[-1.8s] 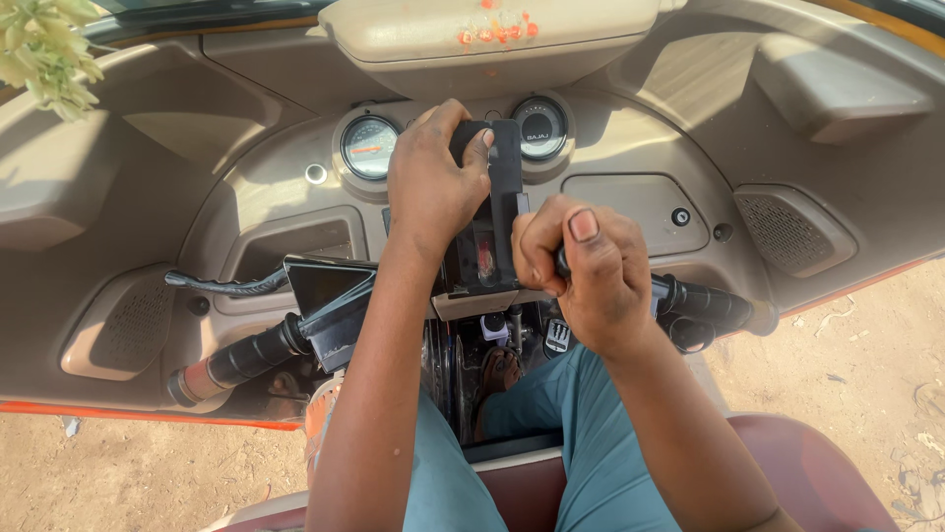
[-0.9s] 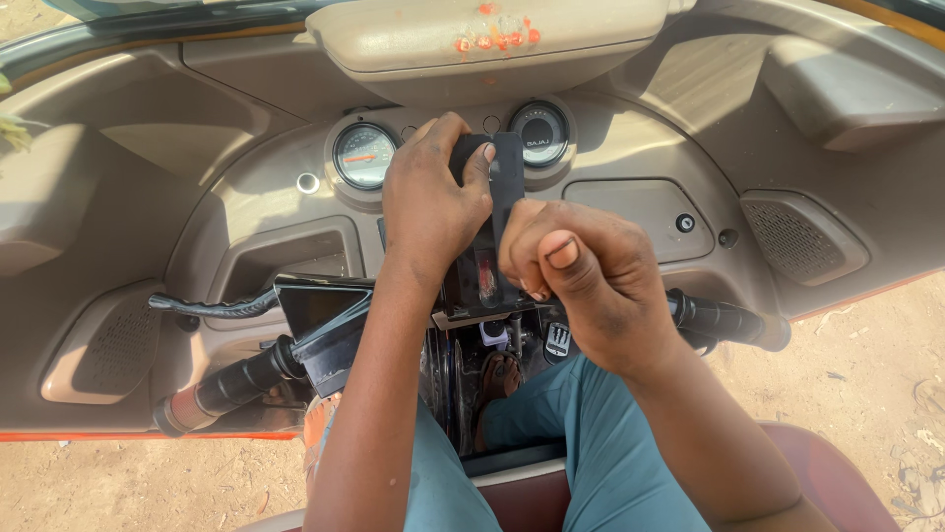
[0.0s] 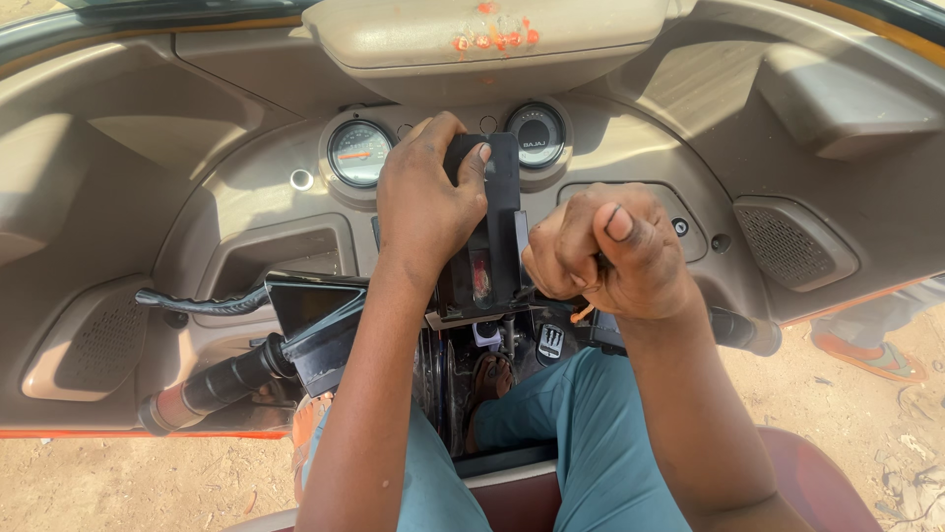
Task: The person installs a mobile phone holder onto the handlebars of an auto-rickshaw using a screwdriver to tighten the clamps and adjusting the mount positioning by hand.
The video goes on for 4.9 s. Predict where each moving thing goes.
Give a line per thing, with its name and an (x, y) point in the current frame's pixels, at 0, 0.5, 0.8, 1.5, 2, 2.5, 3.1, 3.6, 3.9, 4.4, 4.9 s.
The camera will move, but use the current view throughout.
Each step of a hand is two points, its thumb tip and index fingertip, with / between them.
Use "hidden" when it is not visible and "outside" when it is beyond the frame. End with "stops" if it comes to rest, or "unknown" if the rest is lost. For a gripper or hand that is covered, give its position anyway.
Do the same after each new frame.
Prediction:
green-handled screwdriver: (561, 299) (567, 284) (571, 276) (580, 255) (547, 282) (543, 265) (553, 230) (538, 201) (562, 228) (558, 240) (570, 261)
black phone holder: (490, 229) (487, 210) (487, 210) (487, 210) (487, 210) (487, 210) (487, 210) (487, 210) (487, 210) (492, 244) (479, 201)
left hand: (482, 149)/(461, 148) (500, 150)/(482, 91) (516, 279)/(508, 210) (576, 291)/(573, 260) (587, 285)/(566, 238) (578, 285)/(568, 259) (569, 274)/(558, 294) (538, 274)/(523, 263) (511, 278)/(552, 241) (512, 167)/(516, 133) (531, 251)/(546, 199)
right hand: (627, 214)/(591, 279) (597, 249)/(606, 289) (592, 264)/(608, 302) (551, 283)/(561, 238) (555, 298)/(538, 278) (549, 281)/(561, 251) (523, 274)/(547, 235) (499, 231)/(541, 202) (529, 249)/(545, 222) (540, 291)/(532, 200) (569, 267)/(539, 242)

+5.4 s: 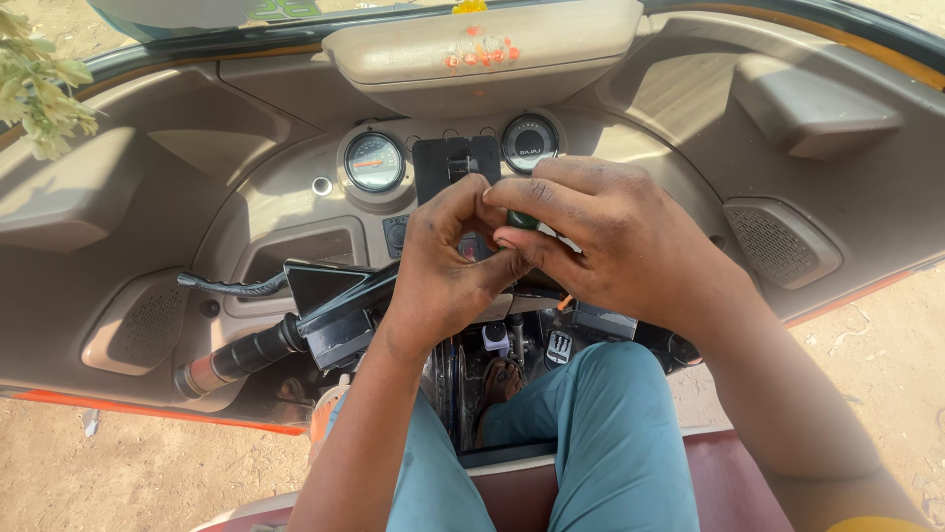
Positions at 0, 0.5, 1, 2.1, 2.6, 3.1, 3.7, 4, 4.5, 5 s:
green-handled screwdriver: (521, 222) (528, 226) (510, 250) (523, 241) (542, 222) (530, 248) (536, 227) (523, 225) (518, 245) (524, 257)
left hand: (547, 251)/(510, 231) (548, 262)/(524, 238) (556, 263)/(550, 233) (538, 271)/(515, 245) (531, 257)/(537, 232) (537, 266)/(542, 248) (555, 267)/(554, 242) (542, 261)/(539, 251) (533, 264)/(538, 239) (564, 277)/(529, 214)
right hand: (508, 247)/(498, 206) (552, 263)/(508, 209) (517, 252)/(491, 229) (532, 292)/(505, 220) (495, 249)/(545, 213) (509, 271)/(499, 238) (533, 264)/(505, 240) (513, 260)/(464, 219) (553, 260)/(481, 240) (533, 266)/(522, 242)

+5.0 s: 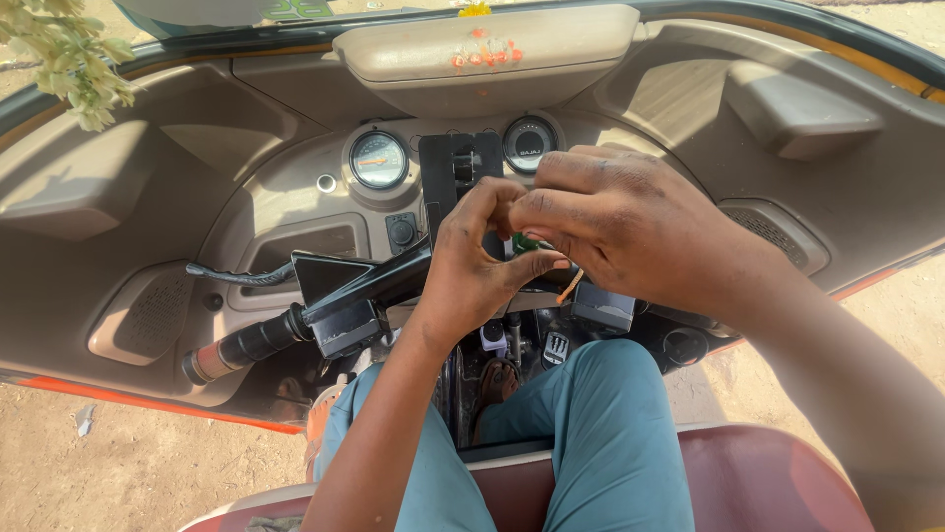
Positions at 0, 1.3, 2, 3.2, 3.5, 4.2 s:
green-handled screwdriver: (527, 242) (522, 215) (552, 224) (566, 239) (559, 233) (524, 213)
black phone holder: (458, 177) (458, 177) (471, 217) (473, 217) (471, 217) (468, 211)
left hand: (565, 262)/(532, 203) (521, 260)/(518, 260) (440, 185)/(464, 172) (441, 191)/(465, 177) (438, 192)/(460, 170) (437, 187)/(458, 172)
right hand: (536, 249)/(526, 225) (480, 243)/(505, 211) (514, 210)/(547, 219) (540, 234)/(583, 235) (550, 250)/(564, 227) (502, 242)/(503, 204)

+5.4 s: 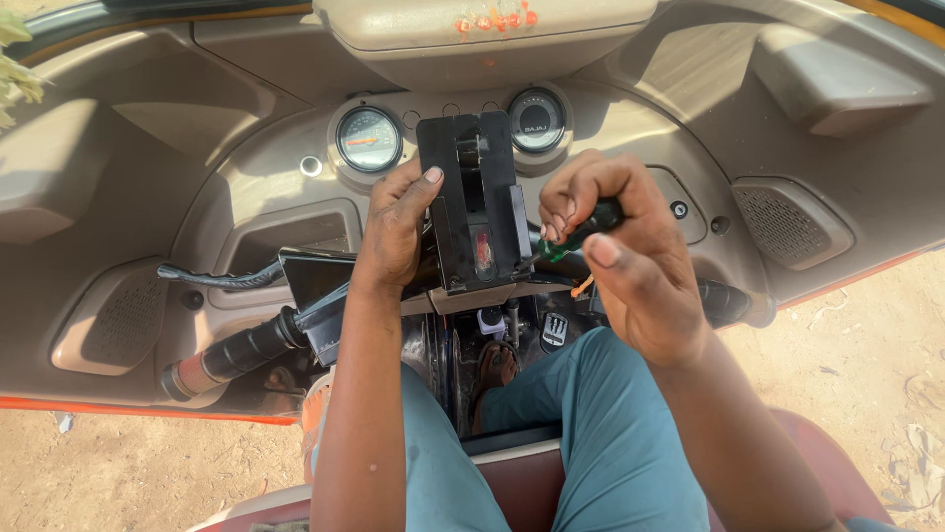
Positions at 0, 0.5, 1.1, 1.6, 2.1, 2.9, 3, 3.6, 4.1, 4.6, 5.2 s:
green-handled screwdriver: (573, 236) (587, 237) (546, 261) (555, 257) (565, 250) (570, 272) (600, 239) (577, 241) (567, 268) (551, 280) (563, 240)
right hand: (612, 234)/(593, 230) (674, 137)/(629, 194) (562, 191)/(545, 225) (564, 194)/(550, 226) (584, 191)/(567, 226) (659, 200)/(638, 264) (632, 180)/(614, 232) (604, 135)/(586, 199) (604, 186)/(595, 252) (551, 294)/(545, 294) (570, 159)/(533, 185)

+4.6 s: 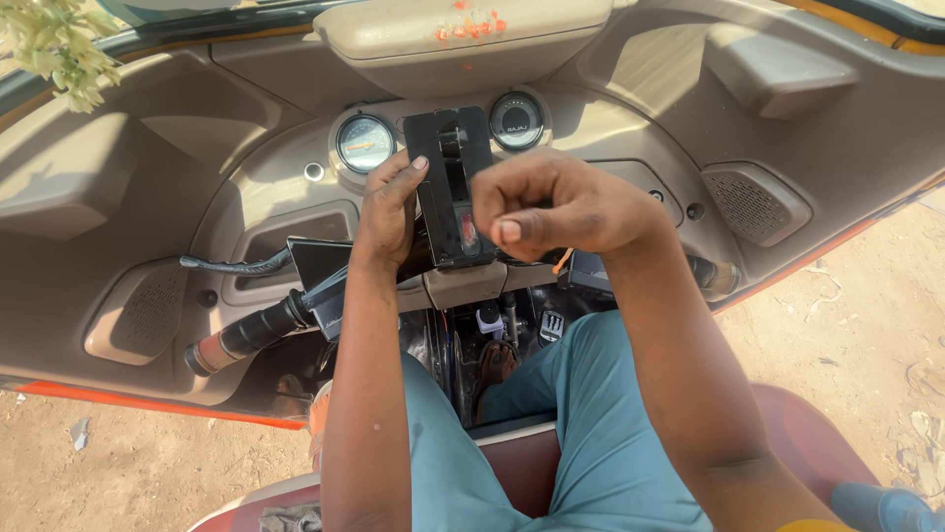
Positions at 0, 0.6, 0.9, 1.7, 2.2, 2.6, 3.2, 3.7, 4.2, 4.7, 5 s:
green-handled screwdriver: (517, 229) (530, 204) (520, 240) (533, 231) (545, 237) (548, 229) (570, 204) (522, 207) (539, 223) (542, 228) (549, 230)
left hand: (423, 163)/(440, 155) (427, 166)/(444, 159) (426, 168)/(444, 156) (428, 172)/(444, 156) (426, 169)/(445, 159) (426, 165)/(444, 154) (433, 168)/(450, 154) (434, 171)/(455, 164) (448, 286)/(443, 263) (467, 294)/(453, 271) (460, 298)/(450, 271)
right hand: (515, 234)/(516, 247) (530, 134)/(505, 161) (555, 229)/(541, 267) (582, 175)/(542, 209) (559, 184)/(515, 208) (613, 151)/(578, 183) (661, 107)/(610, 165) (512, 163)/(502, 177) (595, 184)/(574, 206) (599, 191)/(581, 215) (617, 182)/(595, 211)

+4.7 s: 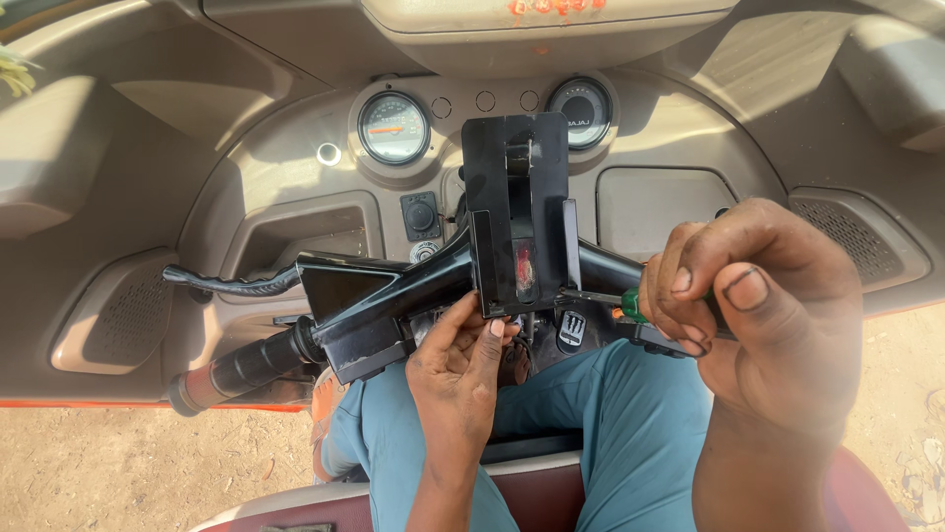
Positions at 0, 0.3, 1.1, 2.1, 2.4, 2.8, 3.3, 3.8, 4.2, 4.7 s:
green-handled screwdriver: (641, 306) (645, 304) (661, 296) (659, 299) (649, 304) (618, 285) (619, 272) (622, 226) (660, 231) (662, 229)
black phone holder: (520, 214) (522, 214) (527, 212) (527, 216) (556, 226) stops
left hand: (498, 325)/(481, 290) (489, 330)/(479, 293) (458, 334)/(484, 296) (479, 344)/(484, 287) (439, 315)/(448, 268) (626, 308)/(666, 223) (661, 296)/(643, 223) (652, 268)/(595, 242) (652, 273)/(652, 225) (648, 272)/(649, 220)
right hand: (752, 281)/(699, 292) (776, 263)/(716, 283) (818, 239)/(753, 277) (803, 242)/(740, 279) (738, 226)/(660, 238) (606, 191)/(672, 148) (618, 295)/(629, 252) (603, 267)/(637, 209) (614, 261)/(668, 223) (617, 254)/(667, 222)

